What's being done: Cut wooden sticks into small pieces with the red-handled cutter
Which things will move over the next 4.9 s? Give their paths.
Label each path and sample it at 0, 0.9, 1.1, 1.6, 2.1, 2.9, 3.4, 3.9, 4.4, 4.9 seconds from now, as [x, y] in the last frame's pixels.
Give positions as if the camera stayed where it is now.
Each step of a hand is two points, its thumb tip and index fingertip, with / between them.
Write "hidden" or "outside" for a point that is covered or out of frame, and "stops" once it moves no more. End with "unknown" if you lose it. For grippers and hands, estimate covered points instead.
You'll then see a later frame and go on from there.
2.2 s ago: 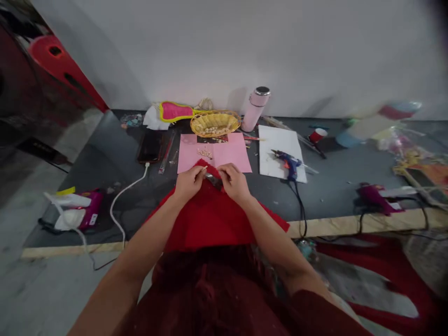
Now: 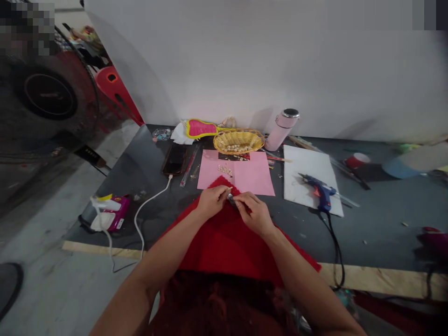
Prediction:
short wooden stick: [230, 189] hidden hidden [228, 190] [232, 194] [238, 198] stops
left hand: [229, 192]/[231, 195] [229, 196]/[231, 197] [229, 194]/[231, 196] [227, 194]/[231, 192] [233, 196]/[237, 195] [238, 201]/[242, 202] [236, 201]/[240, 205] stops

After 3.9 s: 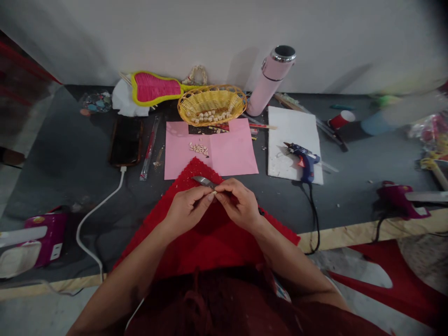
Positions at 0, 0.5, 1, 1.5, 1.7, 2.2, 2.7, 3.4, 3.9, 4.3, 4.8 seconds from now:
left hand: [212, 197]/[216, 197] [212, 197]/[216, 198] [212, 196]/[215, 198] [211, 196]/[213, 202] [212, 197]/[214, 200] [211, 196]/[213, 199] [211, 196]/[213, 198] [210, 197]/[213, 197] [210, 197]/[212, 198] [210, 197]/[212, 199] [207, 191]/[210, 189]

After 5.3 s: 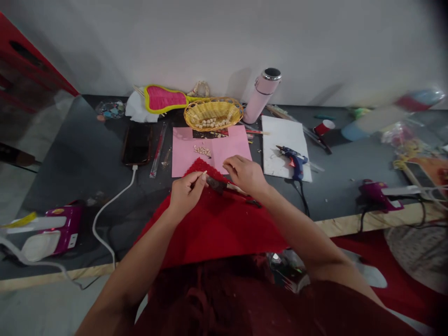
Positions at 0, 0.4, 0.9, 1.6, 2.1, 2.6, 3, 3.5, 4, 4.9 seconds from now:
red-handled cutter: [228, 189] [228, 189] [224, 190] [245, 167] [221, 178] [220, 182] stops
short wooden stick: [204, 174] [204, 174] [200, 170] [196, 167] [193, 165] [196, 167] [198, 170] stops
left hand: [206, 177]/[209, 179] [205, 177]/[209, 179] [201, 174]/[205, 174] [198, 170]/[203, 169] [195, 169]/[200, 170] [198, 170]/[203, 174] [200, 173]/[202, 175] [201, 175]/[202, 185] [202, 175]/[204, 176] [202, 176]/[205, 175]
right hand: [226, 167]/[224, 167] [213, 156]/[213, 156] [228, 200]/[229, 192] [234, 182]/[244, 184] [233, 187]/[225, 183] [230, 189]/[222, 184] [231, 191]/[222, 174] stops

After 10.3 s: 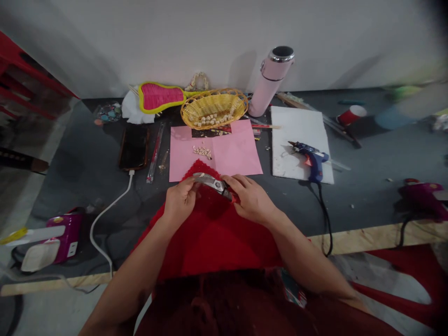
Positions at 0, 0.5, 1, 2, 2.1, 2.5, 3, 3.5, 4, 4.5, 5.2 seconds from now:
red-handled cutter: [224, 189] [223, 191] [226, 192] [225, 197] [223, 197] [213, 196] stops
left hand: [198, 184]/[204, 182] [199, 184]/[204, 190] [199, 185]/[206, 188] [200, 182]/[204, 181] [200, 183]/[204, 181] [199, 183]/[203, 188] [204, 186]/[209, 185] [204, 186]/[208, 189] stops
right hand: [236, 197]/[221, 177] [235, 200]/[222, 181] [235, 200]/[222, 183] [220, 201]/[221, 183] [229, 189]/[224, 181] [250, 156]/[246, 147] [244, 151]/[240, 151] [213, 147]/[208, 148] [212, 150]/[208, 151] [212, 154]/[210, 156] [214, 156]/[212, 158]

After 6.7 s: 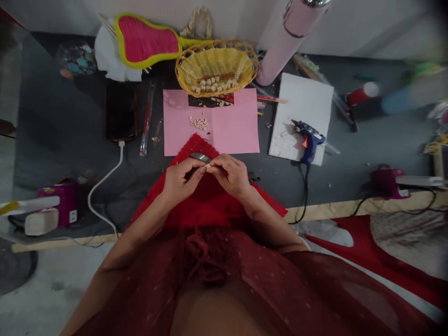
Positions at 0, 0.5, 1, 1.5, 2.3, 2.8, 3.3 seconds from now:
short wooden stick: [206, 166] [207, 168] [207, 167] [206, 168] [206, 169] [202, 164] [197, 157]
left hand: [205, 170]/[207, 168] [205, 171]/[206, 169] [205, 171]/[206, 169] [205, 172]/[206, 170] [204, 171]/[205, 170] [200, 167]/[204, 164] [195, 162]/[197, 157]
right hand: [208, 169]/[210, 169] [208, 171]/[210, 171] [207, 171]/[210, 170] [207, 172]/[209, 171] [206, 172]/[209, 171] [207, 169]/[205, 168] [213, 131]/[214, 130]

